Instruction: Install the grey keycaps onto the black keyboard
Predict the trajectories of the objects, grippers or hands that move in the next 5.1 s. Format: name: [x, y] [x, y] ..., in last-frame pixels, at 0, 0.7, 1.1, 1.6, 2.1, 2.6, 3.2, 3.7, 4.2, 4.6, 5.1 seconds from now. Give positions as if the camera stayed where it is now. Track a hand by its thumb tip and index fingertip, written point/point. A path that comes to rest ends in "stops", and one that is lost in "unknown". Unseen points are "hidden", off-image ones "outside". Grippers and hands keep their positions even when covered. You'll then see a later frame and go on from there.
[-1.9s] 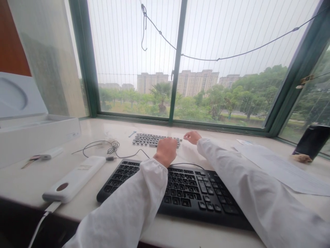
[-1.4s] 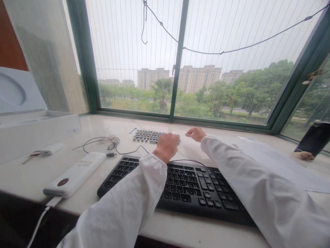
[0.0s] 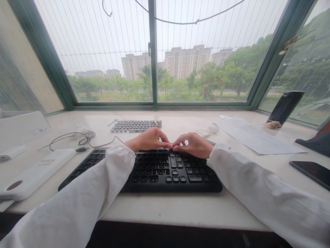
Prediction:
left hand: [172, 148]/[170, 148] [172, 150]/[169, 150] [172, 150]/[170, 150] [172, 150]/[170, 150] [173, 151]/[170, 150] [171, 151]/[169, 150] [167, 139]/[164, 140] [166, 138]/[164, 140] [166, 138]/[164, 140] [161, 137]/[159, 138] [152, 134]/[150, 135]

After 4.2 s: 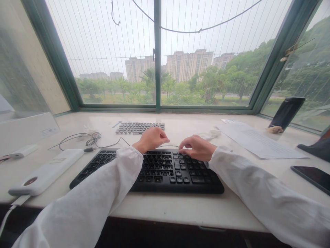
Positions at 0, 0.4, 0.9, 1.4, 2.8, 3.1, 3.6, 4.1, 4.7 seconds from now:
small grey keycap: hidden hidden hidden hidden [166, 122] [169, 131] [169, 150] stops
left hand: [170, 140]/[168, 142] [165, 139]/[163, 140] [156, 136]/[154, 137] [152, 134]/[150, 134] [148, 128]/[148, 128] [159, 137]/[157, 137] [167, 150]/[166, 148] stops
right hand: [179, 150]/[178, 152] [179, 150]/[179, 151] [179, 149]/[180, 151] [178, 149]/[180, 152] [166, 122]/[167, 122] [169, 131]/[171, 132] [171, 151]/[171, 152] stops

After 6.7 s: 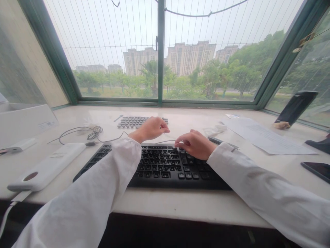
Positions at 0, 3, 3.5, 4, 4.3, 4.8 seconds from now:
small grey keycap: hidden [164, 119] [164, 116] [166, 129] [169, 143] [170, 146]
left hand: [169, 131]/[168, 132] [153, 133]/[156, 133] unknown
right hand: [176, 144]/[176, 147] [163, 118]/[165, 117] [163, 116]/[165, 116] unknown

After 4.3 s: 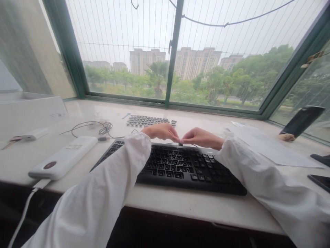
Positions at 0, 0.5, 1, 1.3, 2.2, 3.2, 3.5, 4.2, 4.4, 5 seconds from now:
left hand: [181, 143]/[178, 143] [181, 149]/[179, 146] [182, 149]/[179, 148] [182, 150]/[180, 147] [182, 148]/[178, 148] [182, 149]/[179, 147] [182, 149]/[177, 146] [181, 150]/[177, 147] [179, 144]/[175, 143] [184, 144]/[182, 144]
right hand: [180, 143]/[185, 147] [181, 147]/[185, 150] [184, 150]/[183, 149] [184, 149]/[183, 150] [183, 147]/[183, 149] [183, 148]/[183, 148] [183, 149]/[183, 149] [183, 149]/[182, 149] [186, 140]/[185, 141] [188, 140]/[187, 141]

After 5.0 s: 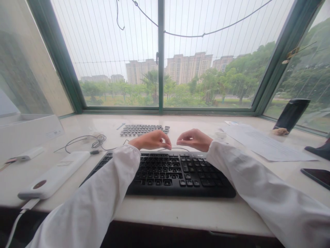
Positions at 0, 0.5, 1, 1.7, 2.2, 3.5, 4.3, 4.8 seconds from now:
wide grey keycap: [167, 128] [167, 128] [167, 128] [167, 128] [173, 126] [174, 158] stops
left hand: [172, 150]/[171, 150] [173, 151]/[172, 151] [165, 142]/[164, 143] [155, 136]/[156, 138] [163, 134]/[163, 134] [173, 161]/[173, 156] stops
right hand: [176, 146]/[177, 147] [176, 153]/[176, 153] [180, 138]/[180, 140] [171, 124]/[173, 124] [174, 126]/[177, 127] [177, 159]/[175, 157] stops

